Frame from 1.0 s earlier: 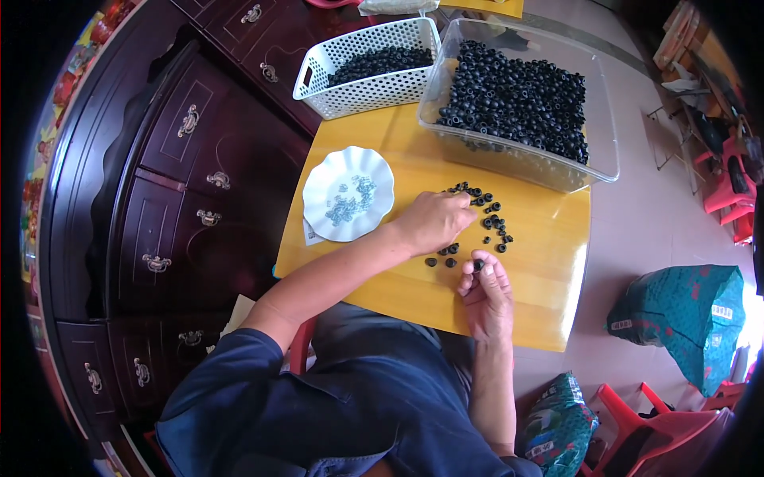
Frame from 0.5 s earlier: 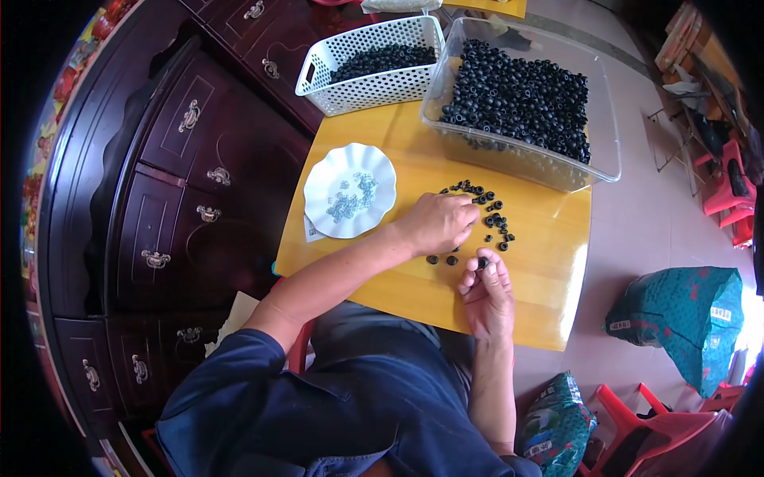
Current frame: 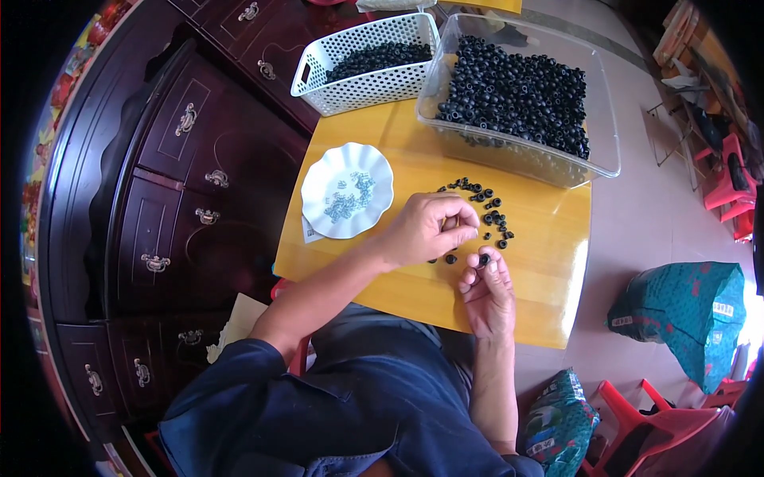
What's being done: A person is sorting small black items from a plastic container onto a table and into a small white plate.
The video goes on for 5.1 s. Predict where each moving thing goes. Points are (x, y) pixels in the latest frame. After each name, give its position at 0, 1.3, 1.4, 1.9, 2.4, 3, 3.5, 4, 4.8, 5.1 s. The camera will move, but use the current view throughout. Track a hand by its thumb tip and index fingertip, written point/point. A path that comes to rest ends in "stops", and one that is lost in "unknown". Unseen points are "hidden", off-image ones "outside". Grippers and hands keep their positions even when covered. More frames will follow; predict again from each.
small black plastic ring cap: (483, 260) (515, 259) (514, 259) (508, 258) (487, 258) (483, 267) (480, 264) (474, 272) (463, 285) (461, 290)
left hand: (470, 232)/(470, 228) (489, 242)/(495, 231) (487, 242)/(493, 234) (480, 239)/(481, 232) (474, 255)/(477, 249) (473, 266)/(475, 260) (468, 266)/(471, 261) (464, 275)/(468, 263) (458, 296)/(465, 283) (457, 305)/(462, 288)
right hand: (493, 263)/(485, 250) (521, 264)/(516, 251) (521, 264)/(516, 252) (517, 264)/(512, 250) (497, 262)/(494, 250) (493, 268)/(487, 256) (489, 267)/(485, 257) (487, 270)/(480, 257) (475, 283)/(476, 270) (478, 290)/(475, 274)

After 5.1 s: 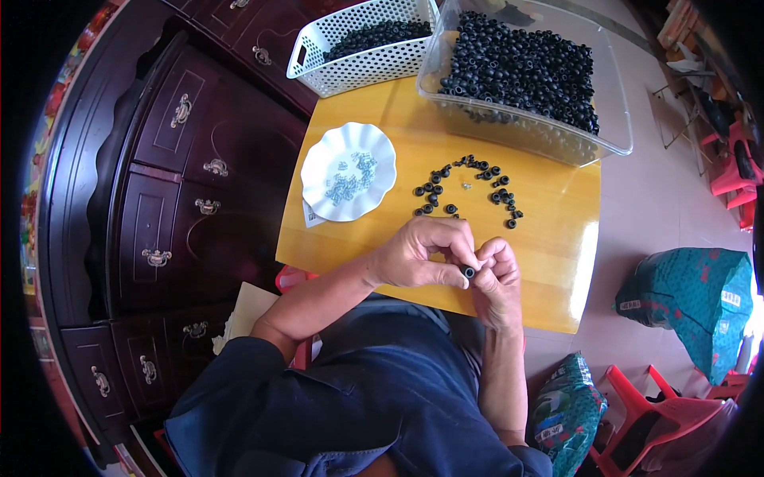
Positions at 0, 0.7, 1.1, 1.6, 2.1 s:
small black plastic ring cap: (469, 273) (466, 267) (465, 246) hidden hidden
left hand: (466, 289)/(471, 271) (467, 279)/(468, 271) (457, 256)/(467, 244) (335, 40)/(334, 20) (465, 186)/(470, 179)
right hand: (487, 273)/(484, 256) (472, 268)/(479, 254) (469, 263)/(475, 252) (461, 258)/(465, 253) (464, 256)/(467, 253)

